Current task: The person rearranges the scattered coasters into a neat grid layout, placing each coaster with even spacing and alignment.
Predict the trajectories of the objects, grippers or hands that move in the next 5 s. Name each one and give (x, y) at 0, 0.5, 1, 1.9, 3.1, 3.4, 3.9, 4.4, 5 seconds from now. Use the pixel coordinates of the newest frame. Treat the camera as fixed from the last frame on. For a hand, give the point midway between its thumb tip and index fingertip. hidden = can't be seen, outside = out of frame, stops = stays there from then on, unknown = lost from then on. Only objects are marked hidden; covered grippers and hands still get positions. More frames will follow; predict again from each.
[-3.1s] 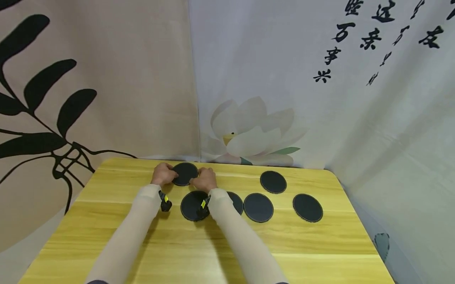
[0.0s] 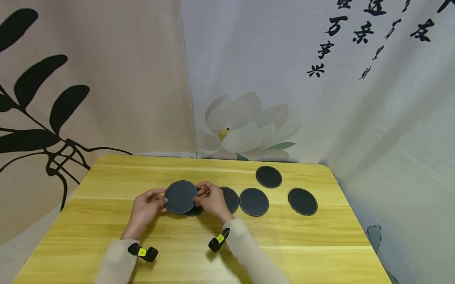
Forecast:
round black coaster: (181, 197) (183, 208) (188, 219) (187, 232) stops
left hand: (163, 194) (165, 205) (169, 214) (169, 226) (169, 228) (171, 223) (182, 203) (198, 192) (219, 183)
right hand: (190, 193) (194, 203) (198, 214) (201, 228) (199, 230) (197, 226) (214, 203) (240, 189) (262, 180)

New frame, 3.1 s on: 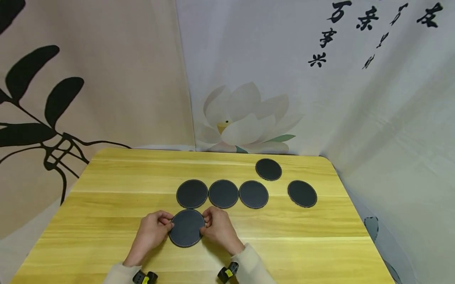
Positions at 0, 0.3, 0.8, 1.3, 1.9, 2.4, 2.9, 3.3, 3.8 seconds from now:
left hand: (169, 221) (171, 216) (182, 197) (197, 186) (218, 177) (229, 172) (242, 168) (248, 166) (255, 165)
right hand: (199, 224) (197, 219) (214, 197) (240, 183) (261, 174) (272, 169) stops

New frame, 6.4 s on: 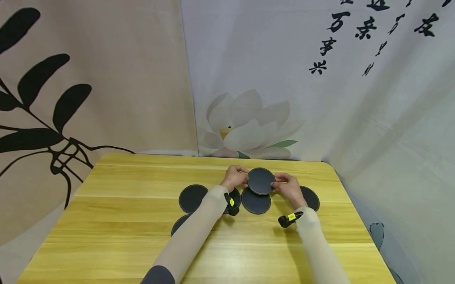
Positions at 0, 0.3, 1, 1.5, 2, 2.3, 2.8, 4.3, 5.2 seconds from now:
round black coaster: (261, 181) (257, 183) (248, 191) (238, 198) (231, 211) (229, 217) (228, 225) (226, 232) (226, 233)
left hand: (245, 175) (241, 177) (230, 185) (221, 192) (213, 204) (211, 210) (210, 218) (209, 221) (234, 209)
right hand: (268, 179) (265, 181) (255, 189) (247, 196) (240, 207) (238, 214) (237, 222) (234, 225) (263, 203)

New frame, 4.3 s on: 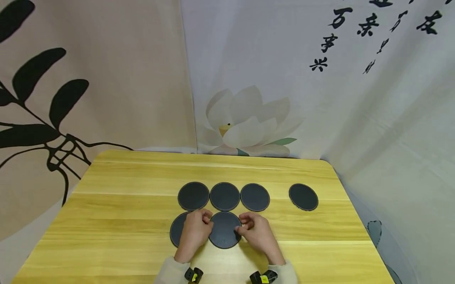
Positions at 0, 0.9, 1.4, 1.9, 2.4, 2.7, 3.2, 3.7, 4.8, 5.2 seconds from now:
round black coaster: (304, 197) (304, 197) (304, 197) (304, 197) (304, 197) (304, 198) (304, 198) (304, 198) (295, 202) (288, 205)
left hand: (208, 219) (233, 207) (255, 202) (278, 194) (288, 194) (289, 194) (289, 195) (286, 193) (276, 195) (270, 198)
right hand: (233, 223) (262, 201) (287, 196) (306, 192) (311, 193) (310, 194) (309, 194) (311, 196) (303, 200) (296, 202)

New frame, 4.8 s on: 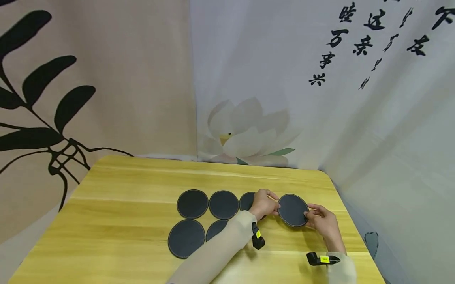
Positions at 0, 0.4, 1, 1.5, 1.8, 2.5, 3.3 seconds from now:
round black coaster: (294, 211) (287, 213) (274, 219) (266, 227) (261, 231) (259, 238) (259, 239)
left hand: (275, 203) (269, 206) (257, 212) (248, 219) (244, 223) (239, 228) (238, 228)
right hand: (301, 208) (295, 210) (283, 215) (274, 223) (270, 227) (268, 233) (266, 234)

